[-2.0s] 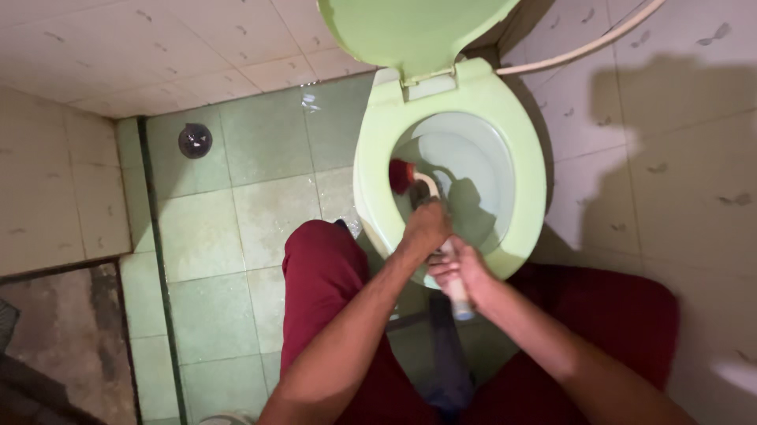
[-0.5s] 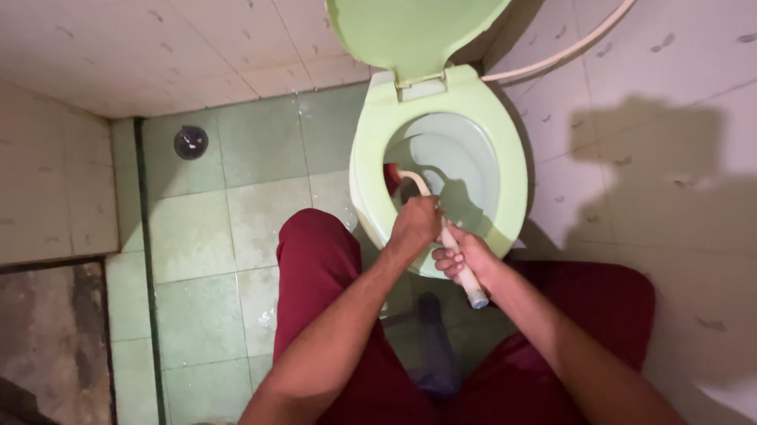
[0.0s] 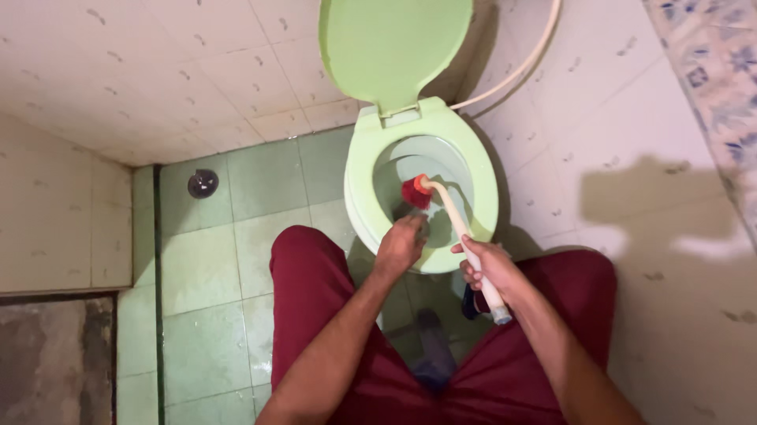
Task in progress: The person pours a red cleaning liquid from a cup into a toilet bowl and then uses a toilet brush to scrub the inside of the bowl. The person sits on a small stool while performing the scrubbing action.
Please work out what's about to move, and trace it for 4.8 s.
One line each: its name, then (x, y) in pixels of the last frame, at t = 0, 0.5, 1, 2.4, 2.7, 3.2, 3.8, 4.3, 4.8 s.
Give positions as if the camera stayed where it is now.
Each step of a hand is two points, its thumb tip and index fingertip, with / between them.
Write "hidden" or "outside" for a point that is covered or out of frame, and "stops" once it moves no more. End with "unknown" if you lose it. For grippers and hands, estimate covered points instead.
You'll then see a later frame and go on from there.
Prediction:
toilet brush with red bristles and cream handle: (459, 230) (476, 230) (523, 238) (465, 204) (449, 202) (444, 193) (449, 190) (450, 203) (427, 206)
light green toilet seat ring: (421, 189) (418, 172) (420, 172) outside outside outside outside outside outside
left hand: (424, 241)/(425, 214) (424, 259)/(430, 223) (424, 253)/(433, 220) (332, 9)/outside outside outside outside (416, 224)/(404, 215) (417, 254)/(415, 237)
right hand: (466, 238)/(455, 253) (482, 248)/(471, 262) (531, 289)/(513, 295) (469, 235)/(455, 245) (452, 227)/(441, 239) (447, 218)/(438, 230) (452, 216)/(444, 229) (460, 210)/(444, 225) (431, 205)/(417, 211)

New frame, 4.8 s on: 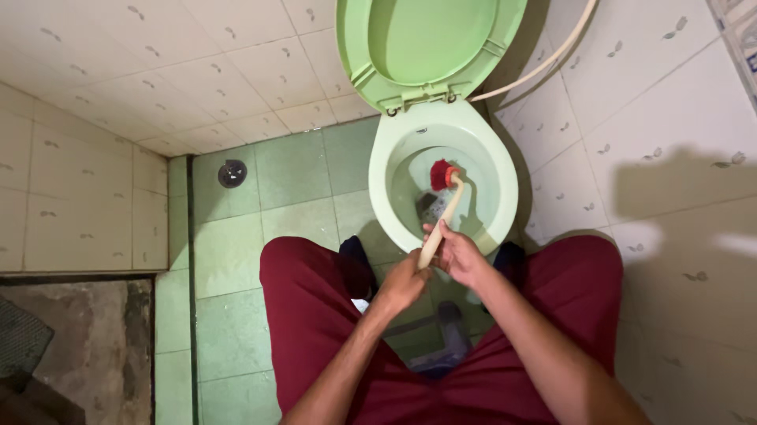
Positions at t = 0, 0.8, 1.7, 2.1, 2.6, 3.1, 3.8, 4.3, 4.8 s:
toilet brush with red bristles and cream handle: (441, 227) (409, 212) (404, 205) (411, 194) (423, 206) (432, 212) (437, 246) (480, 248) (496, 248)
left hand: (429, 273)/(427, 256) (404, 284)/(395, 265) (401, 266)/(399, 257) (418, 255)/(419, 245) (435, 265)/(440, 265) (413, 245)/(415, 247) (437, 255)/(437, 264) (455, 277)/(454, 275) (490, 247)/(487, 233)
right hand: (445, 225)/(430, 229) (404, 224)/(407, 200) (398, 209)/(398, 195) (407, 197)/(416, 167) (424, 212)/(425, 178) (434, 207)/(438, 186) (436, 236)/(437, 216) (469, 245)/(473, 234) (506, 265)/(507, 253)

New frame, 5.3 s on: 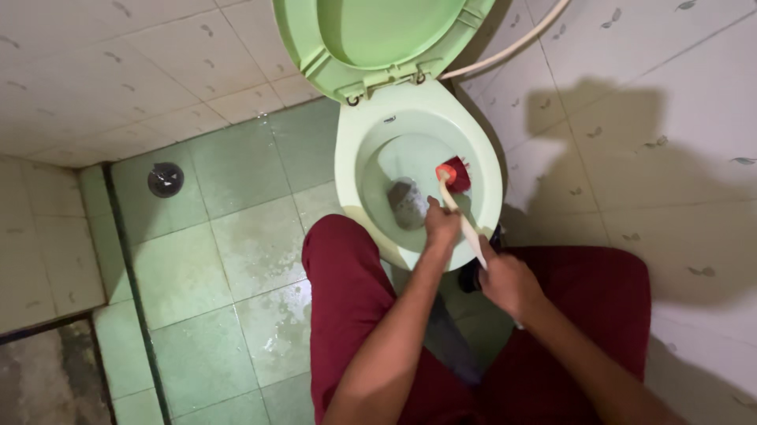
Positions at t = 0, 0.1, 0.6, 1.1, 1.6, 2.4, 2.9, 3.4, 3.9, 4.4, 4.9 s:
toilet brush with red bristles and cream handle: (470, 233) (469, 234) (467, 246) (462, 232) (447, 227) (435, 215) (437, 211) (442, 205) (442, 217) (432, 223) (448, 229)
left hand: (456, 212)/(436, 200) (456, 210)/(457, 200) (457, 229)/(448, 225) (448, 217)/(441, 210) (437, 210)/(418, 195) (437, 213)/(418, 196) (444, 221)/(425, 198) (451, 226)/(435, 190) (451, 233)/(428, 209) (434, 228)/(434, 222) (447, 231)/(443, 220)
right hand: (487, 276)/(485, 236) (487, 279)/(486, 241) (494, 289)/(478, 252) (483, 267)/(470, 234) (463, 255)/(452, 226) (457, 242)/(445, 215) (460, 245)/(448, 219) (449, 245)/(447, 216) (447, 253)/(448, 239) (449, 261)/(441, 228) (456, 262)/(457, 237)

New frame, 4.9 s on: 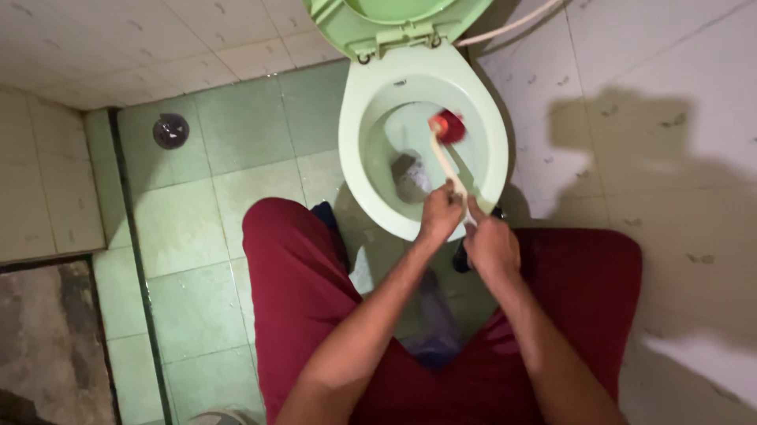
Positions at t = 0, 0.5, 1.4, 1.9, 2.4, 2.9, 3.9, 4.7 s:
toilet brush with red bristles and cream handle: (461, 195) (460, 192) (451, 183) (447, 186) (458, 191) (442, 190) (444, 214) (450, 137)
left hand: (459, 198)/(455, 187) (456, 191)/(450, 183) (449, 181)/(448, 175) (451, 191)/(447, 176) (451, 198)/(448, 187) (437, 232)/(434, 216) (409, 229)/(411, 223) (459, 128)/(457, 116)
right hand: (469, 228)/(470, 202) (467, 231)/(471, 204) (465, 221)/(463, 190) (460, 222)/(458, 193) (462, 227)/(466, 196) (449, 208)/(440, 219) (444, 239)/(428, 230) (430, 196)/(428, 193)

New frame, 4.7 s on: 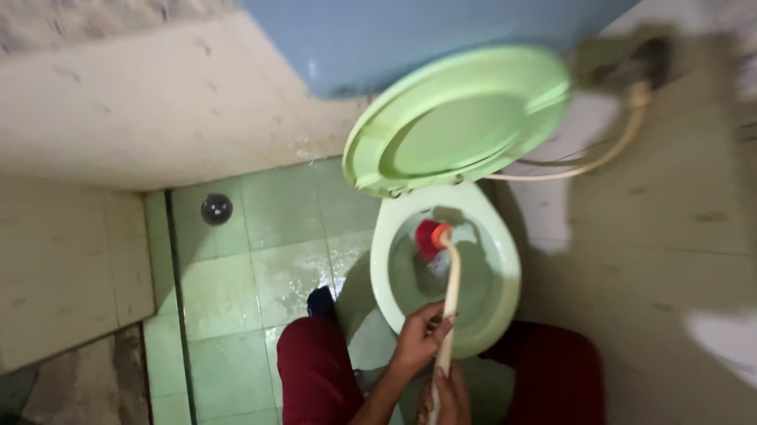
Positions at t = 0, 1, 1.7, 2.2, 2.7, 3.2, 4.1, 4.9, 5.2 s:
toilet brush with red bristles and cream handle: (450, 313) outside outside outside (360, 377) (382, 292) (408, 256) (404, 261) (403, 260)
left hand: (453, 318)/(452, 302) outside outside outside (336, 371)/(358, 361) (357, 309)/(372, 291) (382, 271)/(393, 257) (372, 280)/(386, 257) (372, 276)/(389, 256)
right hand: (439, 367)/(439, 353) outside outside outside (320, 402)/(321, 379) (363, 302)/(362, 293) (392, 268)/(396, 265) (388, 271)/(391, 264) (391, 265)/(390, 263)

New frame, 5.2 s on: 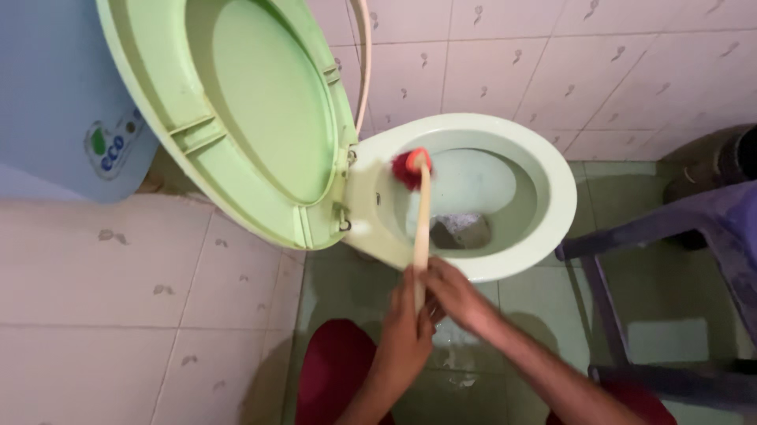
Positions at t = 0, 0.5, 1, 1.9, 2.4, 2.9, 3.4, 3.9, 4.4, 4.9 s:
toilet brush with red bristles and cream handle: (421, 248) (446, 252) (449, 226) (503, 234) (481, 232) (471, 230) (480, 244) (487, 248) (491, 242) (495, 244)
left hand: (424, 312)/(405, 266) (443, 289)/(448, 275) (439, 231)/(445, 223) (492, 229)/(493, 221) (471, 225)/(474, 215) (458, 232)/(456, 223) (465, 234)/(469, 227) (478, 238)/(480, 226) (479, 231)/(479, 233) (480, 241)/(484, 233)
right hand: (421, 270)/(414, 276) (449, 266)/(446, 264) (468, 226)/(462, 222) (519, 246)/(518, 236) (494, 242)/(493, 232) (483, 235)/(484, 231) (484, 247)/(490, 240) (489, 256)/(491, 243) (491, 248)/(495, 235) (493, 249)/(495, 236)

